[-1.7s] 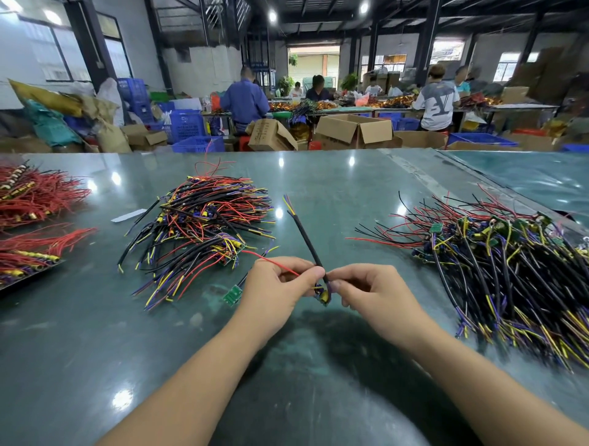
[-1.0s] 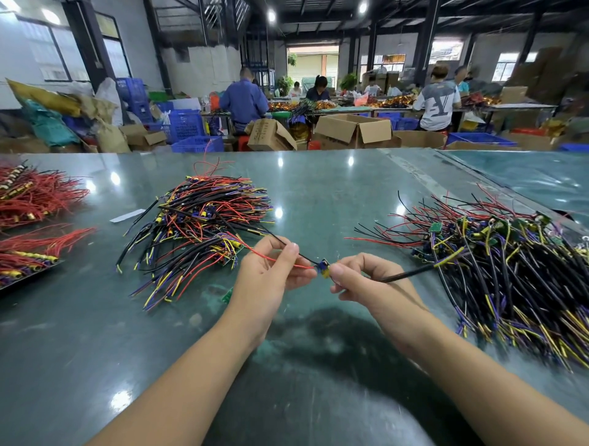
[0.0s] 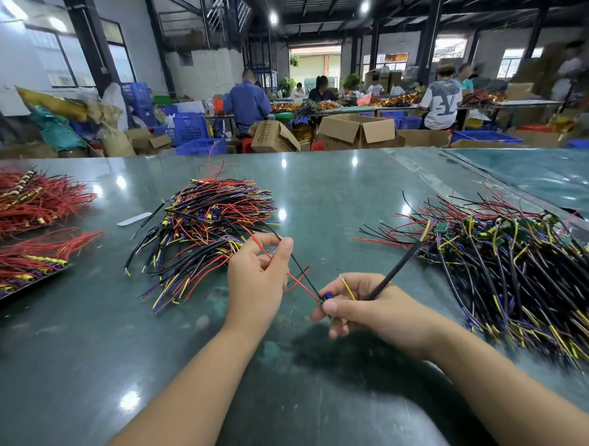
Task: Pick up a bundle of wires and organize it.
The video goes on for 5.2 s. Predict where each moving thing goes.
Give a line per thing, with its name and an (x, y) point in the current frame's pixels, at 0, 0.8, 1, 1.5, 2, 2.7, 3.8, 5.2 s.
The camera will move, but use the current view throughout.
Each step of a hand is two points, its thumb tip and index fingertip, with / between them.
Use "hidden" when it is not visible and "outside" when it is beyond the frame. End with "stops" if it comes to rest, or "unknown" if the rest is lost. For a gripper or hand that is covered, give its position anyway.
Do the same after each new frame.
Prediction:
black cable with small circuit board and red lead: (327, 299) (328, 297) (338, 279) (326, 273) (313, 272) (318, 274) (314, 272) (318, 275)
left hand: (286, 238)/(282, 248) (254, 225)/(262, 232) (299, 239)/(296, 224) (324, 265)/(328, 263) (311, 257)/(317, 264) (315, 258)/(323, 267) (336, 280)/(326, 268) (348, 282)/(331, 275)
right hand: (323, 307)/(321, 303) (324, 307)/(322, 301) (338, 292)/(325, 280) (349, 264)/(340, 272) (337, 289)/(333, 281) (333, 288)/(335, 284) (344, 270)/(352, 269) (349, 269)/(360, 265)

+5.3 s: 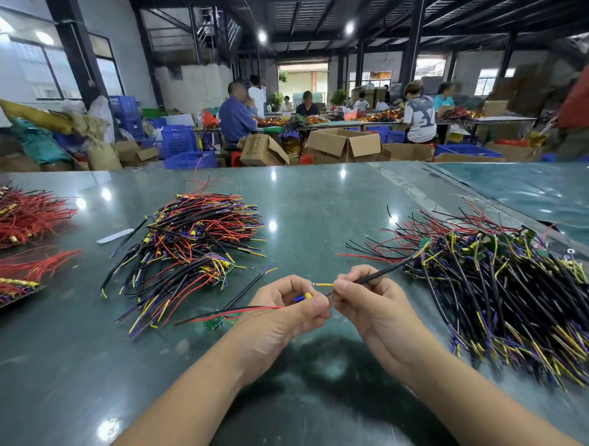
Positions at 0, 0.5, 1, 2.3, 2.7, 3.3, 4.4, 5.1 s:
black cable with small circuit board and red lead: (305, 297) (298, 291) (298, 295) (282, 281) (295, 287) (282, 278) (294, 272) (311, 276)
left hand: (332, 304)/(316, 296) (321, 291)/(319, 287) (322, 295)/(318, 283) (291, 276)/(293, 269) (306, 285)/(310, 279) (285, 273)/(295, 267) (243, 256)/(262, 261) (212, 245)/(242, 253)
right hand: (340, 289)/(348, 281) (326, 289)/(344, 290) (324, 290)/(344, 293) (394, 255)/(369, 256) (343, 270)/(329, 281) (392, 254)/(359, 258) (423, 249)/(390, 258) (436, 253)/(405, 262)

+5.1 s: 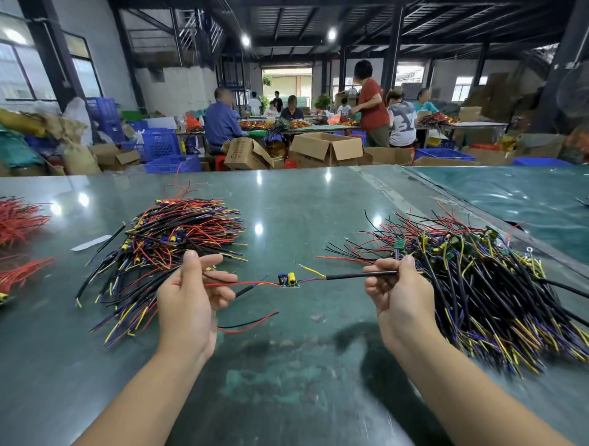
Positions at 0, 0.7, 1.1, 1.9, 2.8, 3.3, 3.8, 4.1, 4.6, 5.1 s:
black cable with small circuit board and red lead: (288, 280) (402, 183) hidden hidden hidden hidden hidden hidden hidden hidden
black cable with small circuit board and red lead: (235, 305) (235, 305) (235, 305) (219, 311) (293, 302) (294, 313) (305, 292) (301, 284) (310, 287) (308, 281)
left hand: (190, 251)/(220, 258) (178, 250)/(208, 249) (186, 253)/(203, 248) (211, 304)/(223, 294) (268, 282)/(272, 277) (289, 295)/(282, 295) (269, 276)/(278, 282) (259, 270)/(264, 271) (281, 290)/(278, 282) (271, 283)/(277, 277)
right hand: (406, 254)/(377, 264) (500, 255)/(476, 237) (480, 255)/(484, 257) (351, 290)/(353, 273) (308, 287)/(303, 287) (294, 297)/(301, 309) (311, 291)/(313, 279) (315, 283)/(317, 267) (323, 282)/(324, 269) (326, 275)/(333, 251)

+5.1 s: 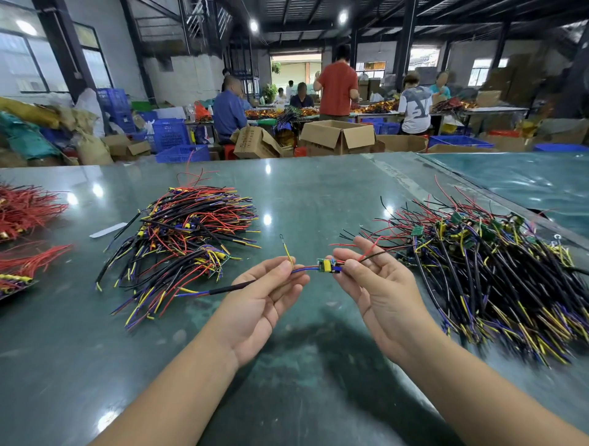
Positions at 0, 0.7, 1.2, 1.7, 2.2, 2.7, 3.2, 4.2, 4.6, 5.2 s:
black cable with small circuit board and red lead: (328, 266) (332, 281) (334, 277) (333, 278) (330, 280) (328, 281) (330, 277) (341, 284) (347, 294) (340, 280)
left hand: (289, 268)/(294, 262) (302, 292)/(313, 288) (300, 284)/(308, 281) (300, 284)/(312, 278) (302, 290)/(316, 287) (302, 295)/(313, 285) (302, 291)/(313, 284) (308, 293)/(318, 284) (315, 301)/(326, 297) (313, 287)/(326, 280)
right hand: (344, 261)/(351, 237) (347, 269)/(347, 248) (350, 267)/(352, 248) (349, 268)/(351, 248) (348, 268)/(347, 249) (344, 268)/(344, 252) (356, 260)/(348, 246) (402, 248)/(389, 246) (423, 245)/(414, 252) (323, 277)/(317, 277)

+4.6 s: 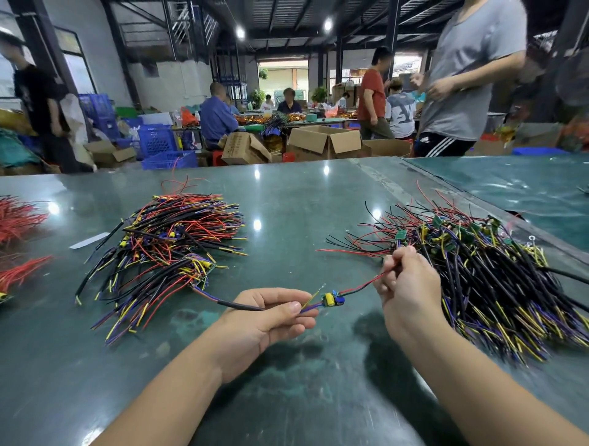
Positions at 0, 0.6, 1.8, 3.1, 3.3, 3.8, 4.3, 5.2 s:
black cable with small circuit board and red lead: (332, 299) (324, 285) (333, 272) (339, 273) (334, 264) (317, 275) (314, 280) (317, 268)
left hand: (301, 307)/(312, 302) (298, 293)/(311, 285) (284, 278)/(290, 272) (284, 278)/(290, 273) (281, 275)/(288, 271) (291, 284)/(289, 276) (292, 287)/(295, 277) (277, 278)/(293, 262)
right hand: (405, 248)/(397, 255) (307, 283)/(302, 283) (315, 280)/(317, 268) (309, 283)/(325, 244) (316, 277)/(331, 245) (303, 288)/(306, 263) (316, 274)/(311, 275) (323, 266)/(312, 261)

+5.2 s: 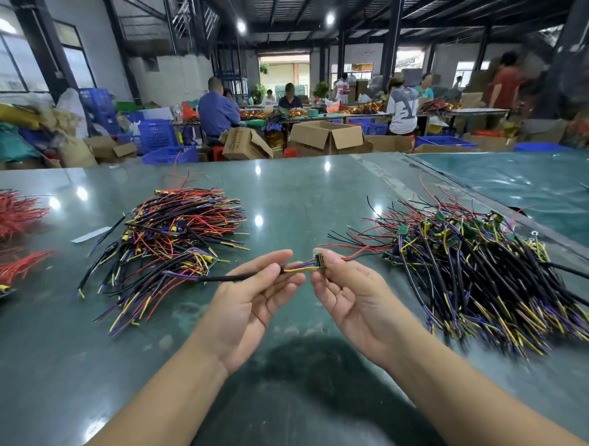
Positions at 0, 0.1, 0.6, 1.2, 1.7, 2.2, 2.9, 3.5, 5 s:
black cable with small circuit board and red lead: (318, 262) (321, 261) (412, 230) hidden hidden hidden hidden hidden hidden
bundle of black, red and yellow wires: (165, 279) (165, 279) (165, 279) (165, 279) (190, 261) (266, 270) (288, 247) (250, 281) (267, 264)
left hand: (278, 272)/(294, 256) (279, 270)/(297, 253) (169, 236)/(215, 227) (219, 262)/(230, 247) (197, 260)/(199, 244) (265, 271)/(263, 249) (286, 265)/(286, 257) (296, 285)/(296, 266) (299, 295)/(307, 283)
right hand: (325, 260)/(314, 256) (325, 258)/(314, 254) (409, 189)/(407, 200) (378, 224)/(378, 216) (328, 290)/(309, 288) (309, 278)/(300, 271) (317, 272)/(321, 245) (299, 283)/(307, 243) (308, 283)/(301, 279)

